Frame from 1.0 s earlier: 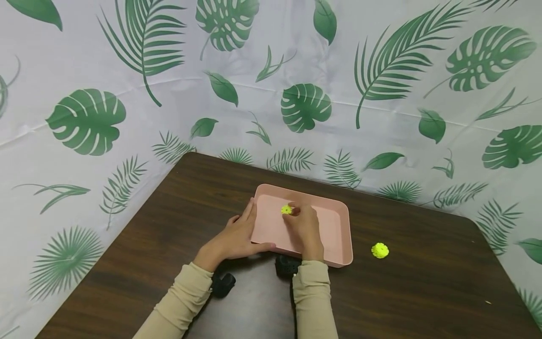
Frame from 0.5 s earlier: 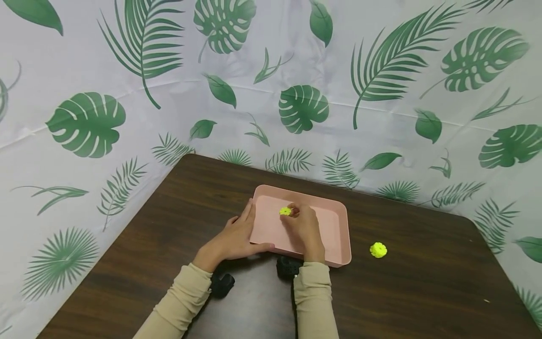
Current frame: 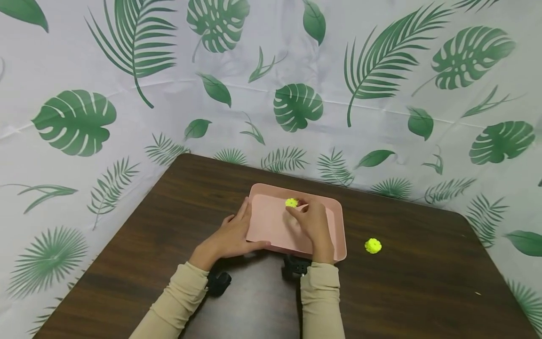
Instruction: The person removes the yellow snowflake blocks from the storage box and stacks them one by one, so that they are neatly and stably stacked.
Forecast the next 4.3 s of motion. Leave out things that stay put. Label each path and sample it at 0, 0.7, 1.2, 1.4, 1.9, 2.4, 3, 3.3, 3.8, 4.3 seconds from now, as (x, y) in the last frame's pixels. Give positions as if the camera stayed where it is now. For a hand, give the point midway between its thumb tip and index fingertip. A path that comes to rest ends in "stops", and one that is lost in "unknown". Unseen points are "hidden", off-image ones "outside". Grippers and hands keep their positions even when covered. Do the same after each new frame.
yellow snowflake block: (291, 202) (302, 203) (314, 205) (318, 207) (327, 208) (335, 212) (358, 220) (373, 226) (384, 232) (386, 236)
right hand: (292, 205) (303, 206) (315, 207) (320, 208) (329, 211) (338, 214) (360, 221) (374, 226) (386, 232) (388, 236)

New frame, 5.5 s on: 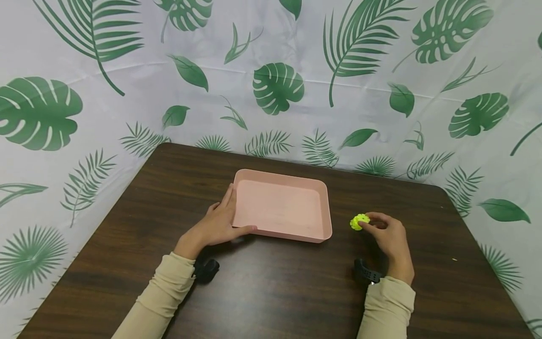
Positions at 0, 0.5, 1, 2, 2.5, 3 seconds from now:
right hand: (365, 218) (363, 219) (362, 220) (364, 215) (352, 202) (315, 200)

